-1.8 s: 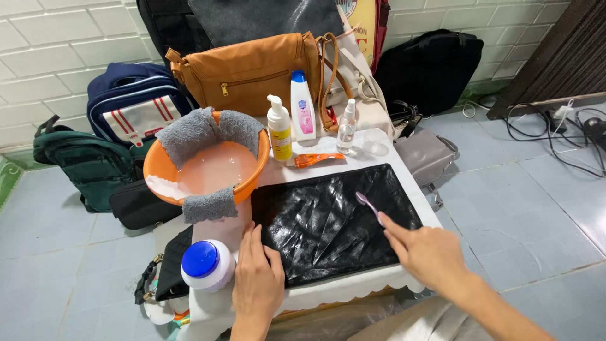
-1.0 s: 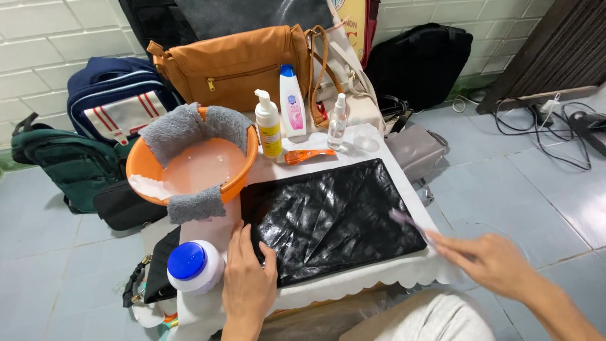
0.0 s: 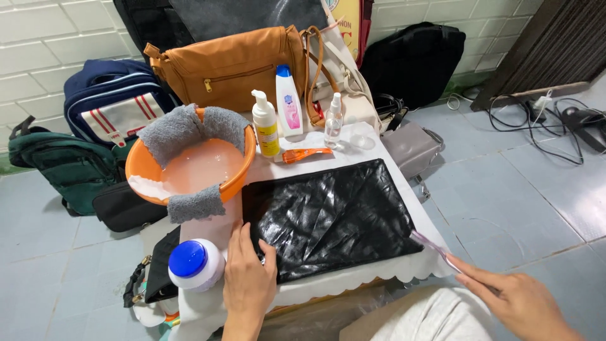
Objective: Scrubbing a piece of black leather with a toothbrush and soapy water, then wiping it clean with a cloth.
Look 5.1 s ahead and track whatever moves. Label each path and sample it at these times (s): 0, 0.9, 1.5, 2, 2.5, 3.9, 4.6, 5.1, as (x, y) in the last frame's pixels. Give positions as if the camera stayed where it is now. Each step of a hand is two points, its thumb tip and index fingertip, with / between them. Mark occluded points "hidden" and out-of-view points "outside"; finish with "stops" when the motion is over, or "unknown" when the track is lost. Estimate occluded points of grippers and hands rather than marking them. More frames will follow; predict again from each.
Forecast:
purple toothbrush: (439, 251) (331, 267) (382, 207) (383, 197) (399, 197) (275, 274) (279, 197) (302, 251)
left hand: (264, 246)/(246, 227) (262, 246)/(248, 228) (258, 247)/(246, 228) (257, 248)/(246, 229) (257, 248)/(245, 228) (262, 296)/(249, 275) stops
right hand: (465, 284)/(452, 266) (343, 302)/(339, 275) (392, 233)/(390, 217) (393, 219)/(391, 206) (411, 220)/(407, 204) (305, 301)/(295, 267) (293, 222)/(287, 205) (323, 273)/(316, 247)

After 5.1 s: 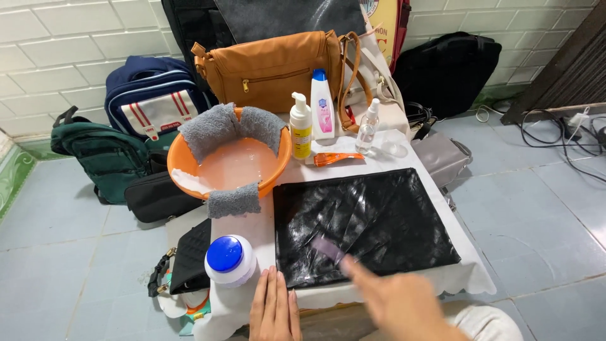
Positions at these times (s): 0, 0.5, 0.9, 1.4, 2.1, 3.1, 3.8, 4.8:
purple toothbrush: (336, 256) (378, 273) (468, 244) (478, 222) outside (320, 258) (315, 257) (296, 220)
flat black leather piece: (362, 225) (362, 225) (362, 225) (367, 227) (448, 146) (377, 241) (363, 240) (363, 240)
left hand: (294, 297)/(282, 277) (296, 301)/(285, 279) (305, 303)/(293, 276) (311, 303)/(296, 278) (438, 275)/(435, 262) (335, 328)/(342, 306) (292, 295)/(306, 320) (287, 301)/(280, 281)
right hand: (357, 280)/(350, 253) (418, 310)/(413, 288) (456, 265)/(470, 266) (459, 246)/(462, 253) (515, 111)/(544, 110) (313, 299)/(319, 286) (346, 281)/(325, 248) (312, 244)/(304, 220)

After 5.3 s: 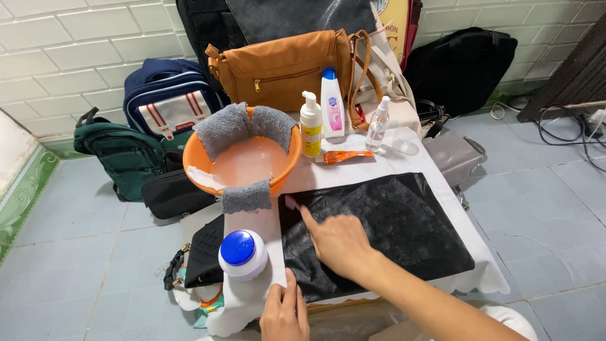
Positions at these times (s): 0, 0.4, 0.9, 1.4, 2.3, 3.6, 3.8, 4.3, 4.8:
purple toothbrush: (298, 207) (302, 266) (301, 237) (301, 236) (311, 292) (425, 274) (353, 285) (392, 279) (467, 274)
left hand: (297, 295)/(290, 273) (297, 292)/(289, 274) (296, 292)/(289, 275) (299, 303)/(287, 280) (301, 302)/(291, 280) (313, 291)/(303, 276) (314, 291)/(304, 274) (317, 291)/(307, 275) (328, 291)/(320, 267)
right hand: (314, 233)/(306, 206) (324, 298)/(314, 263) (320, 271)/(310, 238) (318, 267)/(312, 239) (333, 326)/(326, 290) (422, 317)/(422, 285) (363, 327)/(363, 294) (393, 322)/(395, 289) (459, 313)/(462, 288)

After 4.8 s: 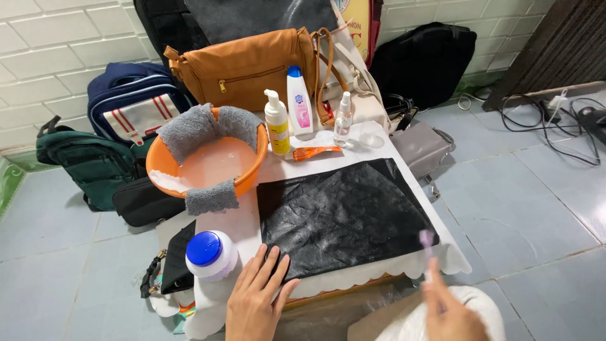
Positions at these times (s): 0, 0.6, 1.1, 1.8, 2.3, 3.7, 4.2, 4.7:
purple toothbrush: (429, 253) (374, 256) (394, 256) (415, 231) (385, 224) (365, 206) (394, 193) (334, 218)
right hand: (423, 290)/(425, 266) (376, 297)/(376, 268) (406, 292)/(405, 265) (418, 266)/(418, 240) (393, 252)/(392, 222) (369, 236)/(372, 211) (395, 216)/(394, 200) (344, 240)/(352, 245)

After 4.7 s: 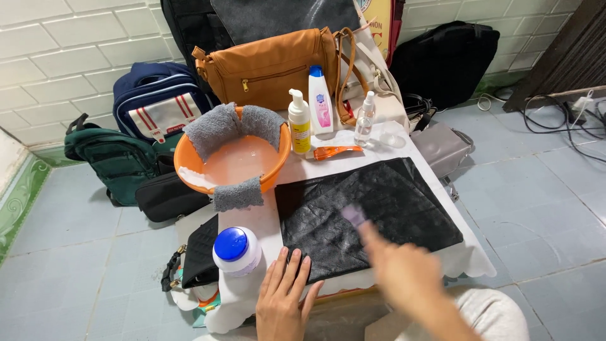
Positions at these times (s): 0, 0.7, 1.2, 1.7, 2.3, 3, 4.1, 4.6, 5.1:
purple toothbrush: (359, 221) (384, 198) (311, 232) (329, 218) (298, 221) (284, 218) (285, 229) (335, 189) (380, 176)
right hand: (370, 243)/(376, 247) (394, 223)/(392, 202) (332, 257)/(327, 231) (344, 248)/(343, 222) (317, 241)/(309, 219) (304, 245)/(295, 213) (300, 256)/(294, 232) (343, 214)/(340, 198) (383, 200)/(382, 185)

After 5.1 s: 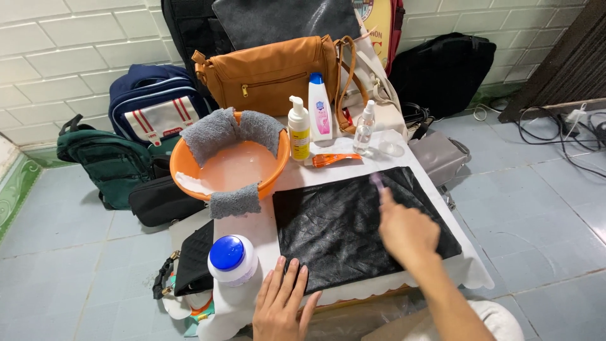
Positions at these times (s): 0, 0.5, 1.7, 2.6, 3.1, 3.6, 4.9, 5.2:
purple toothbrush: (381, 187) (338, 197) (407, 184) (420, 183) (456, 233) (432, 203) (473, 254) (429, 268)
right hand: (384, 210)/(383, 195) (352, 223)/(350, 199) (413, 208)/(410, 191) (433, 206)/(427, 192) (471, 259)/(461, 239) (446, 227)/(440, 212) (477, 282)/(476, 262) (447, 309)/(442, 281)

